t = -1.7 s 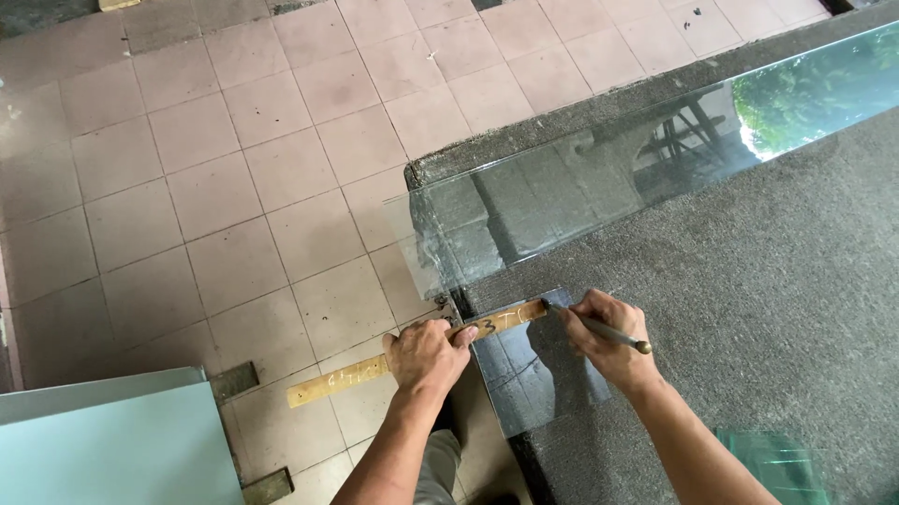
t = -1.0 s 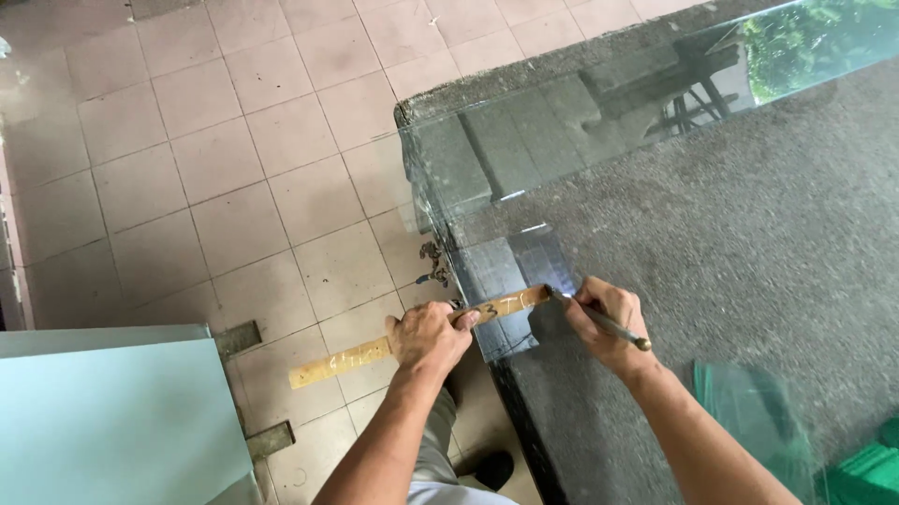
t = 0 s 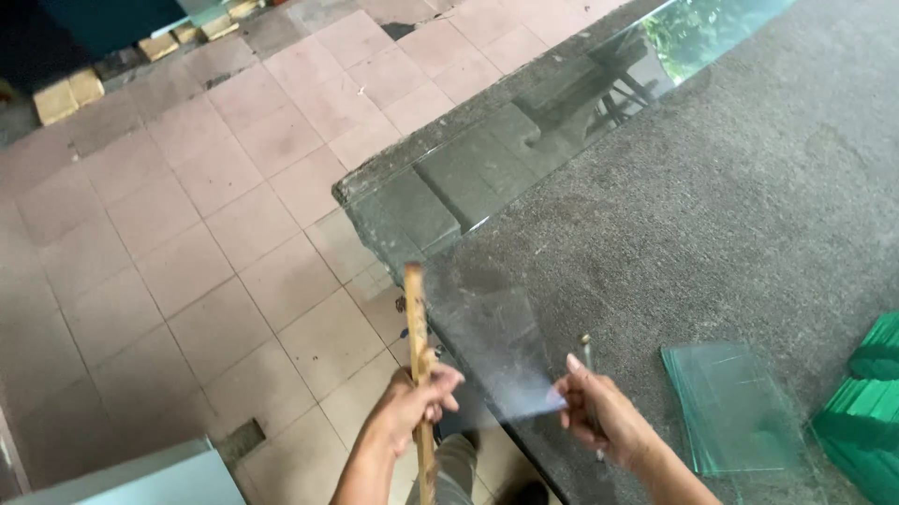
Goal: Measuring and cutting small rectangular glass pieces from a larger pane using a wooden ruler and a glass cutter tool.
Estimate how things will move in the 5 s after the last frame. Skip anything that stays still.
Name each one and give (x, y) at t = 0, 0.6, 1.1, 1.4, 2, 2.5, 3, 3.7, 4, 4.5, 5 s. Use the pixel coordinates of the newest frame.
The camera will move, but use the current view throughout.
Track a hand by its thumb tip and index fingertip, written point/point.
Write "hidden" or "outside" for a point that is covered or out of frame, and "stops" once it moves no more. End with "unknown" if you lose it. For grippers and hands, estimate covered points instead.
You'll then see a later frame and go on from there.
wooden ruler: (421, 382) (513, 358) (611, 405) (667, 431) (558, 296) (593, 249) stops
brass-tipped glass cutter: (591, 397) (689, 459) outside outside outside outside stops
small clear glass rectangle: (464, 358) (544, 362) (604, 364) (667, 374) (674, 380) hidden hidden hidden hidden hidden hidden
narrow clear glass offcut: (527, 348) outside outside hidden hidden hidden hidden hidden hidden hidden hidden
small stack of glass rectangles: (730, 410) (730, 410) (730, 410) (730, 410) (730, 410) (691, 396) (692, 393) (668, 411) (665, 413) (626, 419) (636, 422)
left hand: (452, 375)/(454, 382) (526, 376)/(529, 385) (613, 387)/(616, 386) (665, 401)/(652, 413) (576, 290)/(546, 267) (692, 373)/(678, 309) (677, 372)/(659, 321) (617, 374)/(630, 328) (626, 393)/(637, 358) (580, 403)/(592, 365) (603, 431)/(624, 363)
right hand: (575, 353)/(561, 394) (615, 461)/(620, 487) outside unknown

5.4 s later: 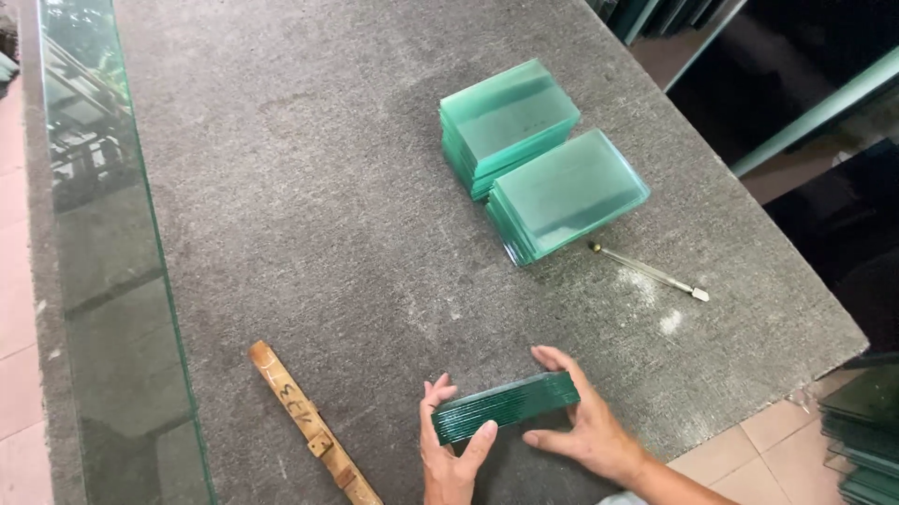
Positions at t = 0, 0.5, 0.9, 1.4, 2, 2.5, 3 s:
brass-tipped glass cutter: (649, 271) (649, 271) (649, 271) (649, 271) (649, 271) (649, 271) (709, 273)
small stack of glass rectangles: (506, 407) (519, 416) (527, 402) (520, 394) (526, 373) (584, 404) (621, 352)
left hand: (493, 426)/(450, 387) (527, 457)/(456, 363) (525, 427)/(505, 389) (518, 415)/(500, 384) (520, 397)/(500, 357) (579, 416)/(543, 384) (645, 350)/(612, 329)
right hand: (529, 433)/(542, 348) (569, 425)/(535, 377) (547, 426)/(557, 344) (540, 405)/(541, 352) (550, 386)/(557, 361) (619, 311)/(620, 292) (690, 294)/(678, 291)

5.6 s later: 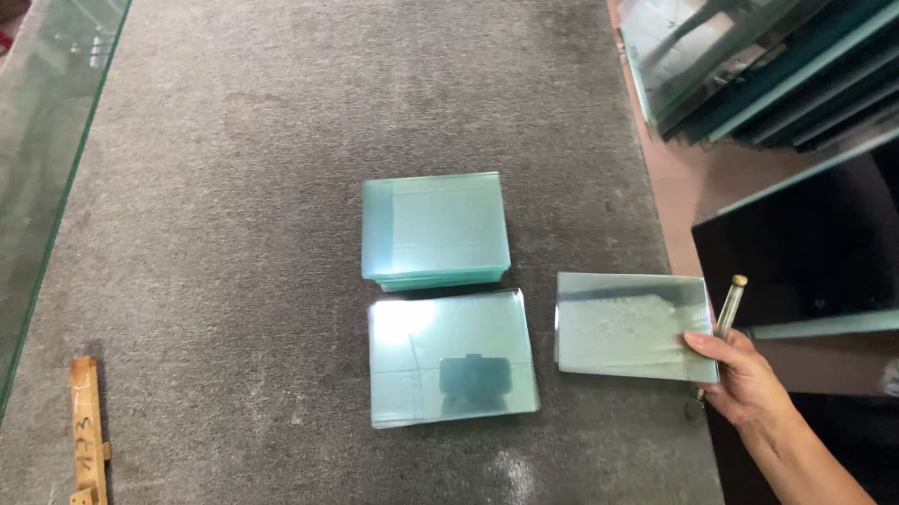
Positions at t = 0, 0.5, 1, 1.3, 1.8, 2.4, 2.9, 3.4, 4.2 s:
brass-tipped glass cutter: (719, 337) (692, 324) (748, 296) (691, 319) (695, 312) (697, 322) (641, 280) (616, 291) (702, 331)
small stack of glass rectangles: (635, 327) (613, 328) (584, 316) (581, 325) (580, 314) (595, 316) (595, 337) (589, 346) (592, 330)
right hand: (695, 336)/(685, 331) (666, 328)/(660, 334) (714, 293)/(703, 305) (656, 305)/(646, 298) (658, 302)/(649, 307) (658, 314)/(651, 316) (618, 288)/(605, 274) (598, 303)/(591, 292) (665, 322)/(654, 307)

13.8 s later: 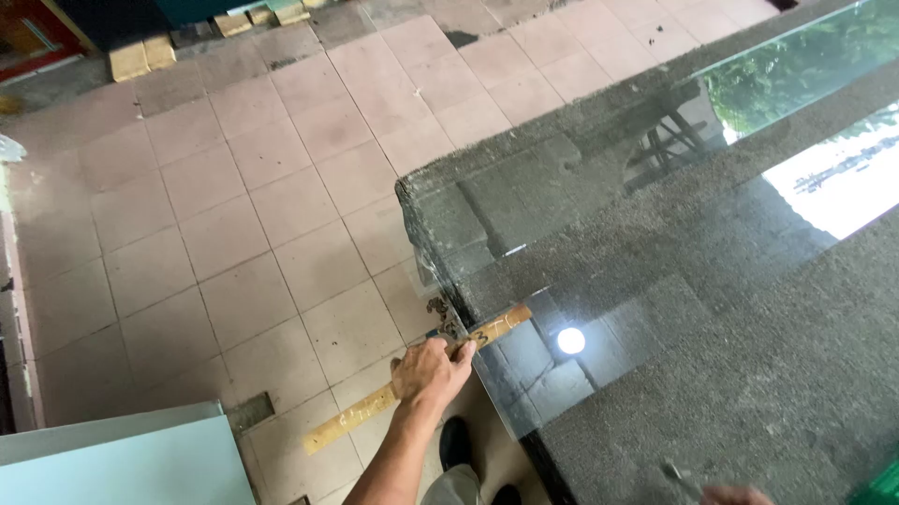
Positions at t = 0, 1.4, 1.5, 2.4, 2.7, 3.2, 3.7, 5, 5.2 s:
wooden ruler: (419, 379) (409, 371) (410, 370) (419, 368) (414, 368) (413, 367) (412, 369) (470, 395) (484, 397)
brass-tipped glass cutter: hidden (574, 311) (574, 311) (594, 311) (598, 318) (590, 313) (577, 314) (705, 501) outside
long clear glass strip: (716, 269) (716, 269) (716, 269) (716, 269) (716, 269) (716, 269) (716, 269) (716, 269) (773, 236)
left hand: (471, 342)/(450, 361) (467, 334)/(442, 358) (468, 334)/(442, 359) (472, 338)/(441, 360) (469, 343)/(439, 351) (464, 340)/(443, 347) (468, 338)/(446, 349) (506, 398)/(480, 408) (504, 355)/(499, 367)

